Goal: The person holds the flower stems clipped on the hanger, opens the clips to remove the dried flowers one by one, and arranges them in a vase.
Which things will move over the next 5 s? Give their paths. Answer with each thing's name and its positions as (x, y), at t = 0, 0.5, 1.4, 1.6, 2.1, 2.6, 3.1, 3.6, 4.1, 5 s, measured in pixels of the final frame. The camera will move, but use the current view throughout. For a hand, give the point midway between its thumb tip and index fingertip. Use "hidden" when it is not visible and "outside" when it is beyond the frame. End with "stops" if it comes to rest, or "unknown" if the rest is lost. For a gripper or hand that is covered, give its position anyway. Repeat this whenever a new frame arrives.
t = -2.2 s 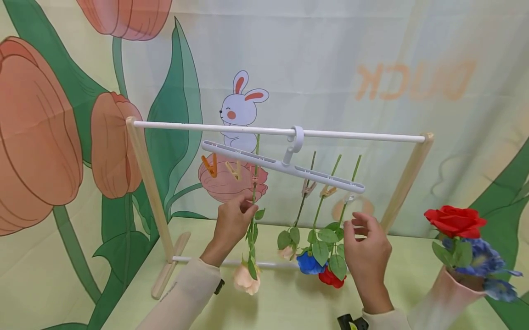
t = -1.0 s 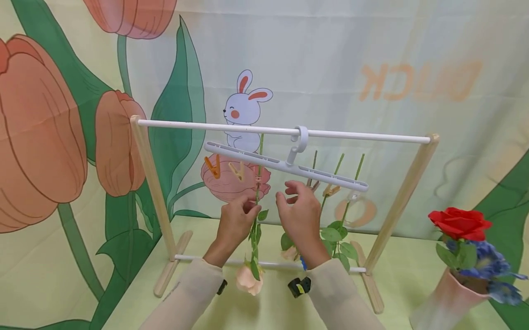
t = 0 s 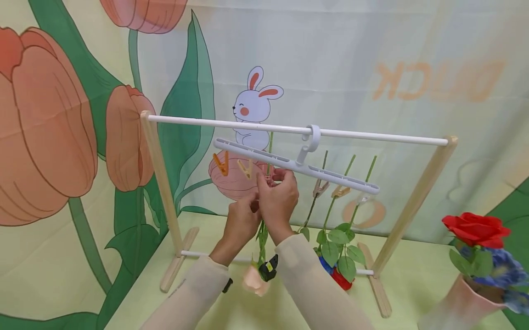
large peach rose: (261, 251) (263, 252) (265, 256) (264, 257) (257, 260) (248, 263) (237, 263) (236, 261) (238, 256) (217, 241)
left hand: (266, 199) (263, 203) (264, 207) (265, 208) (266, 210) (267, 215) (265, 218) (265, 222) (264, 226) (271, 226)
right hand: (267, 171) (268, 171) (271, 172) (272, 172) (269, 173) (269, 172) (268, 172) (269, 175) (270, 185) (277, 217)

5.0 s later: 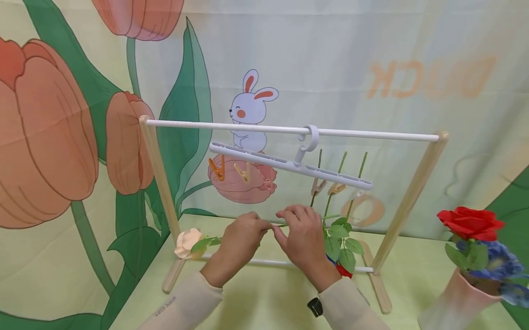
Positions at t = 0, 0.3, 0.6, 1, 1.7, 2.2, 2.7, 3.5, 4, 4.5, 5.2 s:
large peach rose: (217, 240) (219, 238) (221, 237) (222, 236) (234, 218) (260, 208) (311, 191) (426, 188) (497, 178) (528, 181) outside
small peach rose with dark stem: (313, 200) (313, 200) (313, 200) (313, 200) (313, 200) (313, 200) (313, 200) (304, 235) stops
left hand: (269, 225) (271, 225) (273, 228) (273, 228) (281, 223) (288, 230) (291, 222) (310, 205) stops
right hand: (275, 216) (278, 223) (280, 227) (280, 228) (293, 224) (304, 222) (335, 221) (414, 225) (463, 222) (494, 216) (497, 240)

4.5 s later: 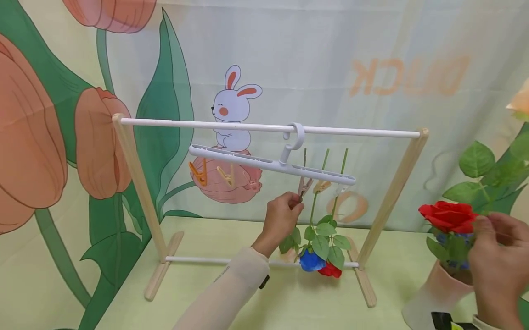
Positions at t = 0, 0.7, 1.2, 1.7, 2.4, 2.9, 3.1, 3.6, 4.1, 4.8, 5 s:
large peach rose: (498, 174) (503, 192) (495, 230) (490, 233) stops
small peach rose with dark stem: (292, 235) (290, 237) (289, 239) (288, 240) (289, 242) (290, 243) (290, 243) (287, 245) (288, 248) (291, 251) (289, 253)
right hand: (468, 208) (470, 231) (469, 235) (428, 227) (365, 215) (328, 200) (319, 196) (304, 189) (300, 184) stops

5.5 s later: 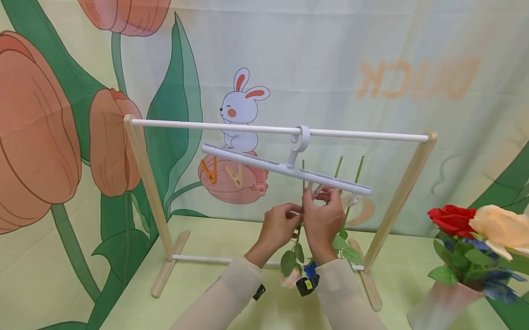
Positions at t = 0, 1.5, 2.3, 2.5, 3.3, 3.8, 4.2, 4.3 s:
small peach rose with dark stem: (293, 254) (272, 258) (242, 247) (243, 244) (247, 238) (253, 235) (276, 219) (281, 217)
left hand: (303, 209) (288, 222) (285, 230) (287, 230) (290, 233) (296, 230) (302, 226) (304, 227)
right hand: (310, 187) (311, 189) (303, 209) (296, 220) (296, 230) (303, 231) (322, 225) (327, 225)

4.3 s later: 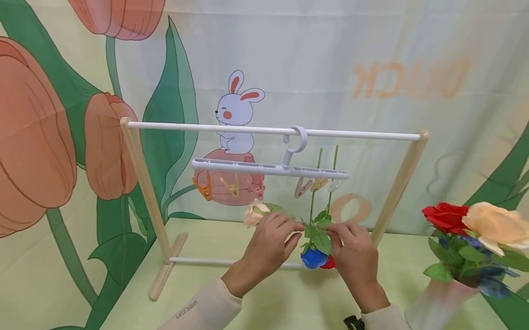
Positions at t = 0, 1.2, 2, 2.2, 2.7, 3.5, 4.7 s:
small peach rose with dark stem: (277, 217) (390, 193) (463, 199) (472, 202) (520, 203) (484, 209) (443, 247)
left hand: (300, 227) (306, 212) (313, 201) (314, 202) (317, 203) (317, 205) (319, 207)
right hand: (323, 225) (402, 225) (448, 229) (453, 234) (475, 233) (470, 251) (454, 270)

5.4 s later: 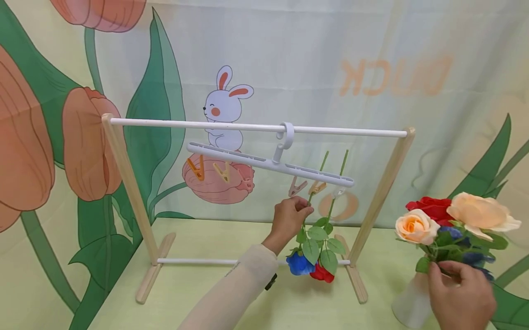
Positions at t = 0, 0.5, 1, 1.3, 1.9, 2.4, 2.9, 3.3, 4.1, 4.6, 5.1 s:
blue rose: (303, 242) (302, 243) (306, 246) (308, 248) (308, 247) (308, 249) (306, 248) (306, 249) (303, 250) (297, 252) (284, 255)
left hand: (309, 205) (309, 205) (311, 206) (311, 207) (312, 207) (312, 208) (311, 208) (310, 208) (308, 210) (303, 214) (295, 221)
right hand: (425, 257) (390, 251) (349, 230) (335, 211) (319, 188) stops

